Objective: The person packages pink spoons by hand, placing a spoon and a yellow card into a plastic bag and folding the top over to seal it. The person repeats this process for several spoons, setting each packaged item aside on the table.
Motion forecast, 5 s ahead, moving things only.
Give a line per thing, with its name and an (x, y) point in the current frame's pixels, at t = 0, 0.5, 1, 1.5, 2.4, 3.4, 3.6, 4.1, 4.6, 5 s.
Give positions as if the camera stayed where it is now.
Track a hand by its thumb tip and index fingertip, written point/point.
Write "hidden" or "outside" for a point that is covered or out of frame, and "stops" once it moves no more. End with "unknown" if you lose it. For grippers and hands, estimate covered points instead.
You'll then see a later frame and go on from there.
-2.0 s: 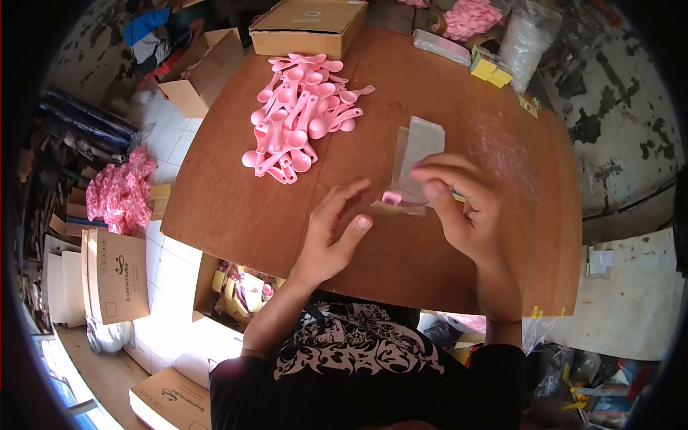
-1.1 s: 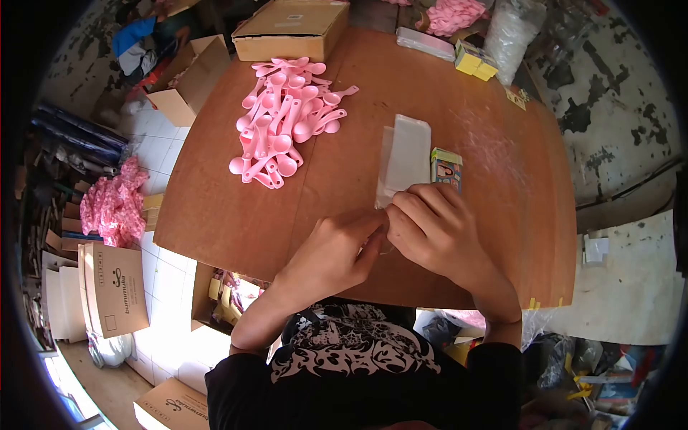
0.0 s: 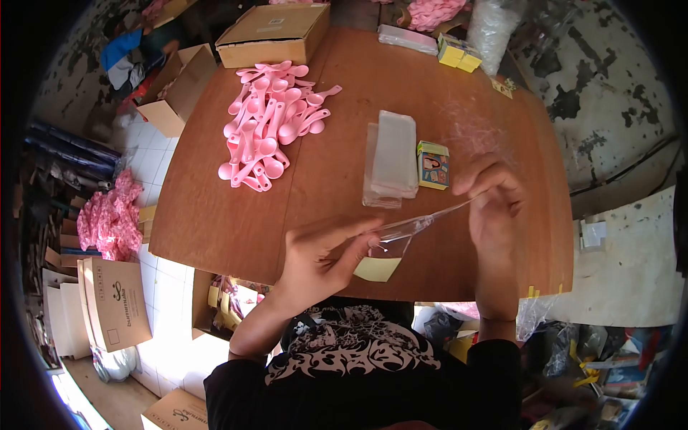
clear plastic bag: (387, 245) (384, 211) (352, 207) (348, 198) (351, 250) hidden hidden hidden hidden hidden
yellow card: (377, 269) (370, 231) (352, 221) (350, 227) (351, 261) hidden hidden hidden hidden hidden
clear plastic bag: hidden hidden hidden hidden hidden (390, 154) (389, 155) (391, 153) (369, 212) (350, 219)
left hand: (371, 236)/(379, 218) (363, 206)/(360, 191) (355, 240)/(342, 174) (337, 200)/(336, 183) (310, 216)/(326, 218) (214, 296)/(212, 277) (245, 282)/(248, 264) (370, 218)/(381, 182) (365, 219)/(367, 207) (350, 210)/(350, 197)
right hand: (470, 193)/(472, 192) (418, 197)/(421, 169) (366, 211)/(368, 208) (369, 192)/(364, 185) (385, 217)/(371, 219) (391, 191)/(394, 182) (390, 188)/(393, 182) (410, 163)/(407, 162) (400, 219)/(404, 210) (439, 186)/(438, 173)

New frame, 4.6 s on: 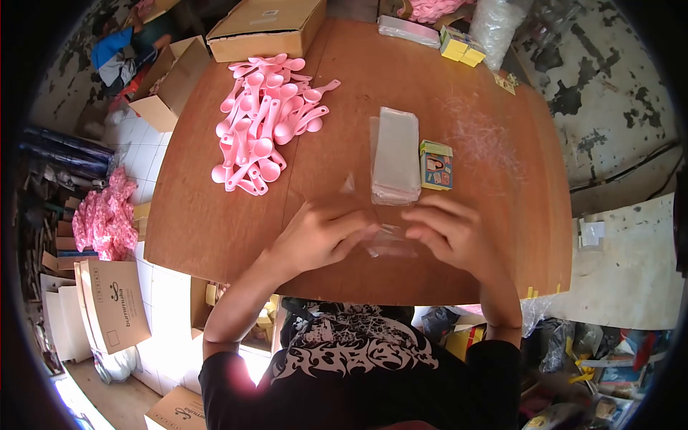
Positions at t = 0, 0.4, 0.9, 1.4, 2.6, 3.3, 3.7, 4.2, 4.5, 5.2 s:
clear plastic bag: (374, 224) (353, 229) (344, 232) (348, 237) (363, 240) (348, 243) (304, 230) (292, 234) (294, 234) (331, 233)
yellow card: (436, 170) (435, 169) (439, 170) (378, 205) (357, 243) (340, 249) (298, 253) (287, 268) (289, 267) (325, 267)
pink plastic spoon: (311, 116) (311, 116) (311, 116) (311, 116) (311, 116) (311, 116) (311, 116) (308, 118) (313, 126) (339, 211)
left hand: (369, 230)/(371, 218) (353, 220)/(352, 205) (343, 207)/(349, 209) (357, 221)/(363, 219) (371, 229)/(374, 225) (356, 221)/(363, 206) (326, 234)/(314, 190) (312, 239)/(300, 202) (312, 239)/(300, 202) (334, 228)/(343, 213)
right hand: (407, 232)/(411, 222) (443, 189)/(443, 176) (468, 176)/(468, 167) (415, 185)/(410, 182) (387, 229)/(380, 218) (362, 245)/(355, 234) (325, 209)/(309, 207) (315, 103)/(320, 110) (336, 109)/(336, 102) (348, 179)/(348, 171)

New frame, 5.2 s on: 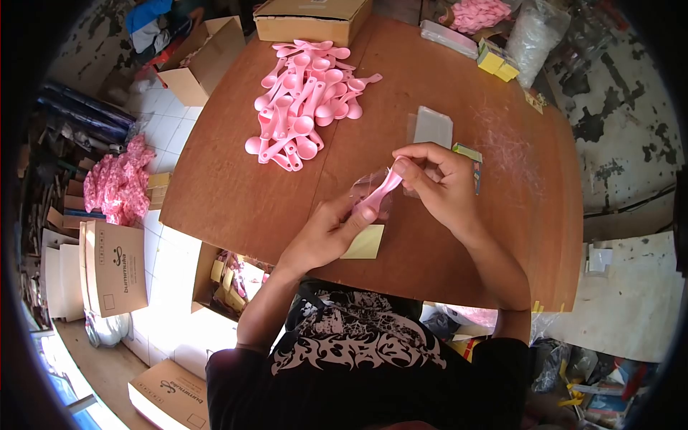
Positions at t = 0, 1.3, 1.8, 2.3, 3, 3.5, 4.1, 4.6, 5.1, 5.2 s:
clear plastic bag: (369, 213) (406, 254) (406, 218) (388, 192) (385, 205) (382, 223) (378, 224) (247, 287) hidden hidden
yellow card: (363, 242) (390, 283) (392, 246) (387, 240) (380, 234) (378, 233) (375, 236) (246, 291) hidden hidden
pink plastic spoon: (381, 191) (415, 249) (411, 221) (403, 216) (395, 210) (393, 208) (392, 206) hidden hidden hidden
left hand: (375, 207)/(381, 196) (397, 239)/(418, 215) (390, 205)/(395, 173) (394, 229)/(380, 150) (378, 204)/(377, 189) (363, 199)/(372, 191) (373, 215)/(373, 196) (247, 297)/(251, 272) (309, 281)/(319, 262) (345, 260)/(355, 237)
right hand: (395, 162)/(394, 155) (471, 199)/(475, 193) (468, 185)/(466, 162) (404, 188)/(407, 182) (405, 198)/(400, 194) (407, 200)/(399, 197) (391, 218)/(395, 199) (426, 177)/(429, 171) (434, 171)/(434, 170) (436, 172)/(435, 170)

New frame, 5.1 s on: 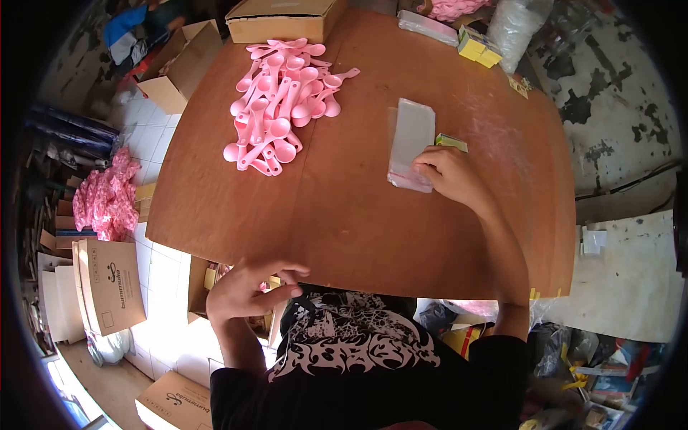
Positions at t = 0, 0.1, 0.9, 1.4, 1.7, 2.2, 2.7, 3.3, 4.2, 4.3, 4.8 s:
clear plastic bag: (412, 145) (413, 146) (421, 147) (386, 218) (372, 210) (366, 218) (371, 227) (379, 225) (338, 216) (338, 217) (322, 212)
yellow card: hidden hidden hidden (454, 164) (452, 164) (445, 179) (410, 193) (377, 231) (331, 244) (331, 245) (316, 240)
pink plastic spoon: hidden hidden hidden hidden hidden hidden hidden (308, 101) (308, 101) (310, 100) (361, 122)
left hand: (296, 290)/(304, 269) (330, 265)/(339, 241) (390, 214)/(403, 176) (386, 214)/(383, 205) (376, 197)/(380, 190) (371, 193)/(373, 191) (384, 214)/(384, 215) (391, 213)/(397, 200) (342, 214)/(331, 182) (343, 216)/(331, 184) (325, 209)/(313, 177)
right hand: (418, 165)/(418, 164) (420, 166)/(419, 164) (442, 163)/(444, 162) (456, 173)/(456, 163) (456, 181)/(456, 168) (483, 170)/(476, 165) (441, 173)/(440, 169) (403, 222)/(395, 208) (340, 88)/(331, 80) (336, 93)/(328, 87) (400, 112)/(394, 111)

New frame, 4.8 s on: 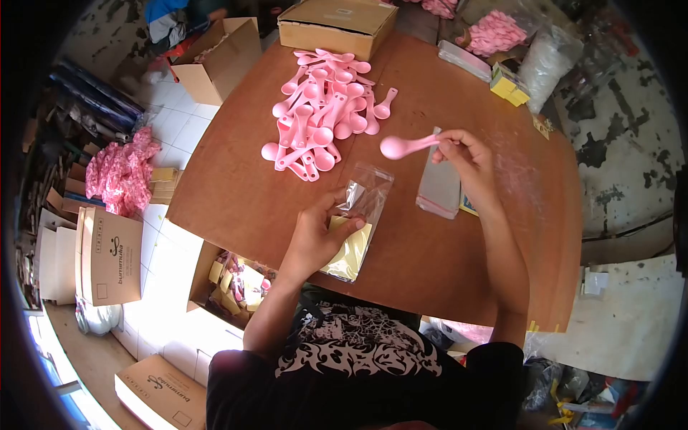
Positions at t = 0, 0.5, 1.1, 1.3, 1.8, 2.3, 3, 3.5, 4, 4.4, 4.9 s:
clear plastic bag: (357, 223) (387, 239) (398, 236) (401, 238) (415, 245) (437, 262) (432, 228) (410, 211) (395, 222) (388, 237) (387, 237)
yellow card: (346, 248) (373, 260) (387, 262) (393, 263) (404, 270) (411, 278) (424, 253) (403, 224) (389, 248) (384, 247) (383, 247)
pink plastic spoon: (410, 145) (420, 212) (414, 221) (410, 236) (420, 251) (437, 275) (450, 236) (426, 220) (408, 225) stops
left hand: (360, 220)/(352, 188) (396, 239)/(397, 196) (389, 207)/(396, 200) (393, 214)/(400, 208) (406, 232)/(414, 216) (413, 252)/(427, 236) (419, 221)/(421, 195) (415, 234)/(415, 187) (384, 217)/(383, 199) (372, 211)/(379, 203) (366, 214)/(378, 209)
right hand: (441, 141)/(436, 140) (444, 194)/(438, 193) (428, 201)/(432, 190) (422, 223)/(424, 215) (429, 226)/(435, 216) (480, 231)/(485, 231) (455, 216)/(457, 199) (436, 200)/(436, 193) (413, 216)/(407, 210) (412, 221)/(407, 217) (416, 222)/(408, 221)

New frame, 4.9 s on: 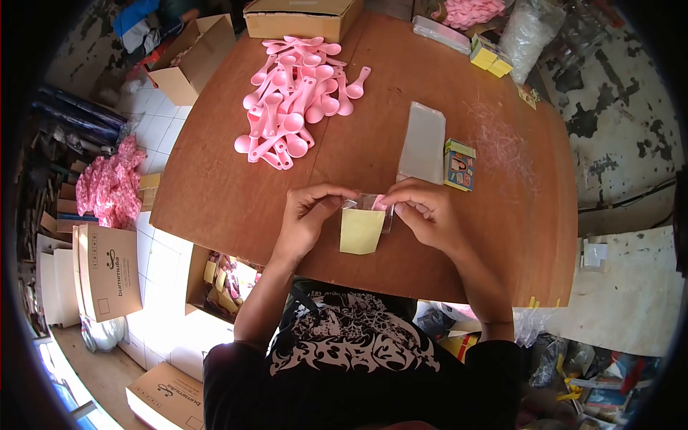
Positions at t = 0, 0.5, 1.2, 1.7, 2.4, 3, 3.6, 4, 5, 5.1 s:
clear plastic bag: (364, 220) (354, 230) hidden hidden hidden hidden hidden hidden hidden hidden
clear plastic bag: hidden hidden (422, 147) (390, 212) (373, 217) (379, 223) (373, 232) (366, 239) (374, 231) (368, 234)
yellow card: hidden hidden hidden (465, 166) (462, 167) (430, 180) (410, 199) (410, 206) (373, 237) (365, 243)
left hand: (340, 197)/(352, 192) (351, 234)/(348, 188) (208, 282)/(204, 268) (370, 221)/(379, 211) (360, 206)/(363, 187) (378, 210)/(382, 208) (378, 219)/(384, 220) (379, 221)/(384, 223) (387, 194)/(397, 189) (386, 192)/(395, 190)
right hand: (394, 201)/(386, 201) (374, 229)/(378, 205) (424, 175)/(427, 170) (407, 239)/(408, 232) (467, 183)/(468, 175) (469, 178)/(463, 172) (442, 186)/(439, 182) (438, 190)/(434, 187) (399, 224)/(390, 209) (393, 233)/(384, 223)

